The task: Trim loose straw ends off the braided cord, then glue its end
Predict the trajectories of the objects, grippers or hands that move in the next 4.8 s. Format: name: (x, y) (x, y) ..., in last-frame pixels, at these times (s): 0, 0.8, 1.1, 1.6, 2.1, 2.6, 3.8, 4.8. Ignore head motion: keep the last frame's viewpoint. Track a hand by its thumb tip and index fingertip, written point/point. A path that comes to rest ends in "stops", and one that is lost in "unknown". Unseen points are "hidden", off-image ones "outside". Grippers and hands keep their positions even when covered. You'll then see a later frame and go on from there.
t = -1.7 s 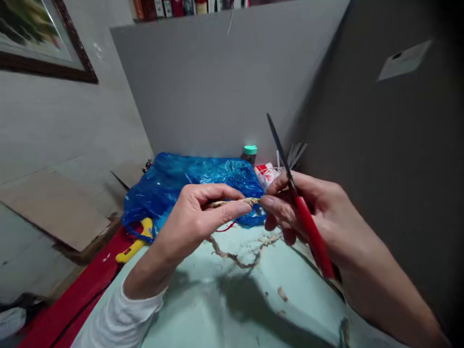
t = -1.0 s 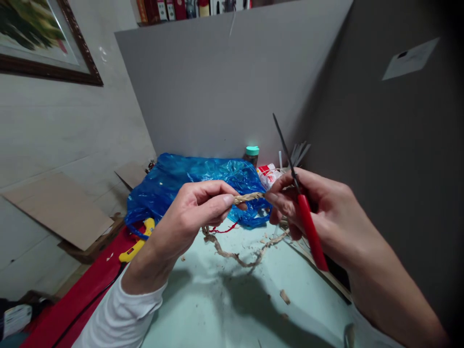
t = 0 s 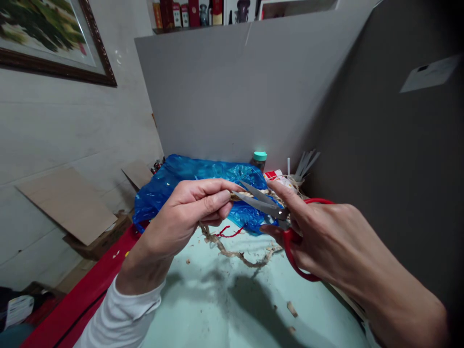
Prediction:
red-handled scissors: (285, 216) (277, 219) (277, 214) (369, 185) (315, 203) (340, 197) (279, 208) (332, 194)
braided straw cord: (243, 196) (252, 192) (252, 190) (262, 199) (265, 214) (269, 205) (245, 195) (265, 197)
left hand: (237, 192)/(247, 195) (234, 193)/(243, 197) (233, 191)/(239, 198) (247, 202)/(250, 209) (264, 218)/(265, 218) (260, 210)/(264, 210) (245, 194)/(251, 201) (258, 202)/(260, 214)
right hand: (282, 222)/(273, 186) (290, 220)/(273, 203) (290, 217)/(279, 217) (313, 189)/(320, 178) (277, 207)/(289, 199) (284, 210)/(318, 190) (279, 213)/(273, 199) (289, 197)/(302, 184)

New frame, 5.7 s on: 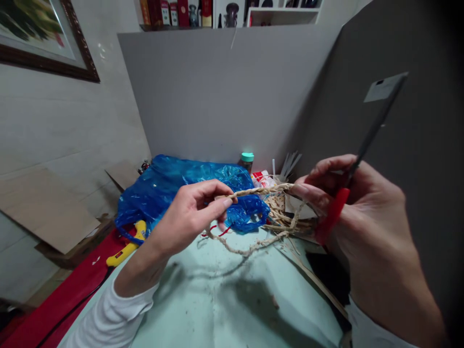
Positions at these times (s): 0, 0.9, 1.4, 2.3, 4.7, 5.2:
red-handled scissors: (348, 182) (289, 195) (295, 197) (310, 202) hidden hidden
braided straw cord: (257, 190) (239, 198) (240, 209) (249, 204) (220, 246) (220, 244)
left hand: (235, 199)/(235, 204) (219, 193)/(217, 203) (228, 199)/(226, 207) (230, 204)/(233, 201) (214, 231)/(210, 200) (216, 230)/(212, 204)
right hand: (291, 187)/(314, 181) (262, 204)/(271, 192) unknown

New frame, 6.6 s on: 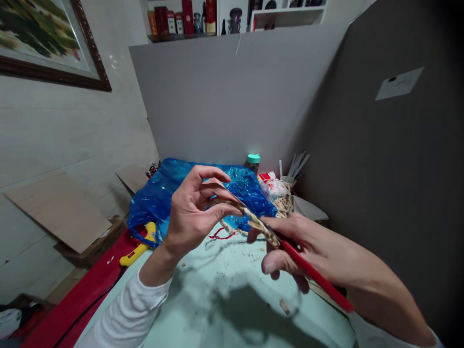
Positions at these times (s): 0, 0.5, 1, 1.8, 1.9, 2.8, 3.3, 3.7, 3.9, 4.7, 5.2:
red-handled scissors: (283, 244) (374, 173) (331, 191) (285, 210) (284, 211) (268, 205) (275, 199) (286, 202) (280, 200) (269, 200) (265, 203)
braided straw cord: (255, 221) (261, 202) (244, 193) (225, 183) (226, 183) (229, 178) (238, 182) (242, 184) (236, 183) (240, 187) (242, 188)
left hand: (245, 204)/(227, 183) (248, 206)/(250, 207) (231, 192)/(229, 199) (223, 184)/(228, 182) (223, 184)/(228, 182) (224, 185)/(230, 177) (231, 187)/(235, 185) (233, 189)/(239, 196) (228, 186)/(232, 187) (235, 192)/(242, 193) (238, 194)/(241, 203)
right hand: (258, 261)/(265, 257) (313, 182)/(336, 162) unknown

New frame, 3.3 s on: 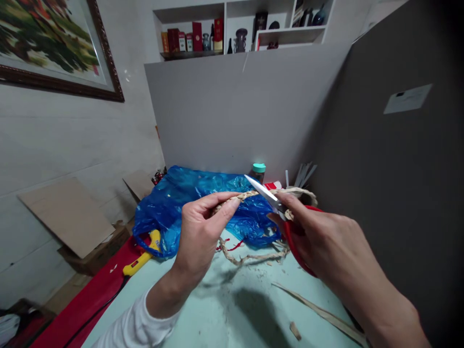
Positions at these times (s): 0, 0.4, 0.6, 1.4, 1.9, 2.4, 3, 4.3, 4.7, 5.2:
red-handled scissors: (284, 213) (296, 216) (290, 213) (277, 213) (273, 216) (315, 207) (326, 198) (332, 192) (326, 202) (307, 212)
braided straw cord: (246, 194) (251, 196) (245, 195) (248, 199) (251, 201) (263, 197) (276, 216) (276, 210) (267, 205) (253, 197)
left hand: (239, 199)/(244, 197) (241, 201)/(247, 209) (237, 198)/(240, 199) (244, 205)/(251, 206) (247, 207)/(250, 217) (253, 207)/(252, 207) (267, 221)/(267, 232) (259, 216)/(262, 213) (256, 208)/(254, 213) (246, 202)/(246, 200)
right hand: (283, 216)/(276, 200) (280, 222)/(300, 231) (273, 226)/(290, 226) (268, 215)/(273, 204) (283, 217)/(275, 216) (281, 201)/(288, 206) (284, 207)/(302, 192) (293, 205)/(307, 192) (293, 201)/(295, 192) (300, 230)/(299, 223)

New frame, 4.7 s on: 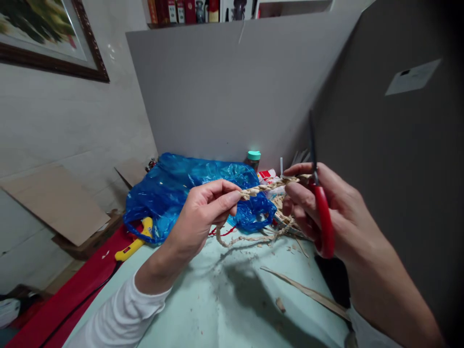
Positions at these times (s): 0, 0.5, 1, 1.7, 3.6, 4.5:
red-handled scissors: (318, 186) (297, 196) (274, 200) (271, 200) (312, 234) (278, 242)
braided straw cord: (257, 189) (243, 181) (236, 183) (251, 185) (246, 206) (250, 221)
left hand: (245, 193)/(244, 197) (235, 186)/(236, 184) (230, 189)/(237, 183) (240, 194)/(253, 204) (227, 199)/(223, 197) (242, 203)/(216, 181)
right hand: (284, 185)/(287, 177) (289, 214)/(289, 207) (272, 207)/(271, 195) (270, 204)/(271, 206) (284, 243)/(288, 234) (250, 275)/(272, 256)

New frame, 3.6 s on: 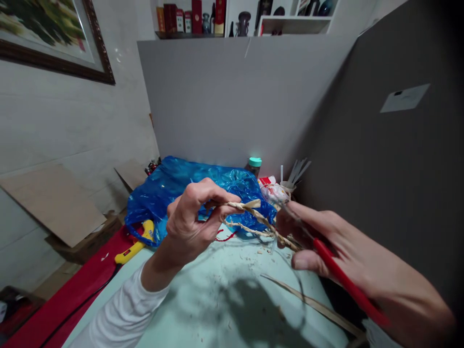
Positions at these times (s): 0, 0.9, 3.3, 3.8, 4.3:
red-handled scissors: (316, 242) (283, 248) outside (286, 201) (288, 200)
braided straw cord: (254, 213) (258, 227) (334, 123) (240, 201) (222, 205)
left hand: (235, 205)/(232, 204) (250, 210)/(226, 188) (204, 39)/(250, 21) (188, 212)/(215, 195) unknown
right hand: (290, 250)/(292, 241) (257, 280)/(276, 262) (452, 180)/outside (263, 208)/(274, 206) (263, 204)/(273, 205)

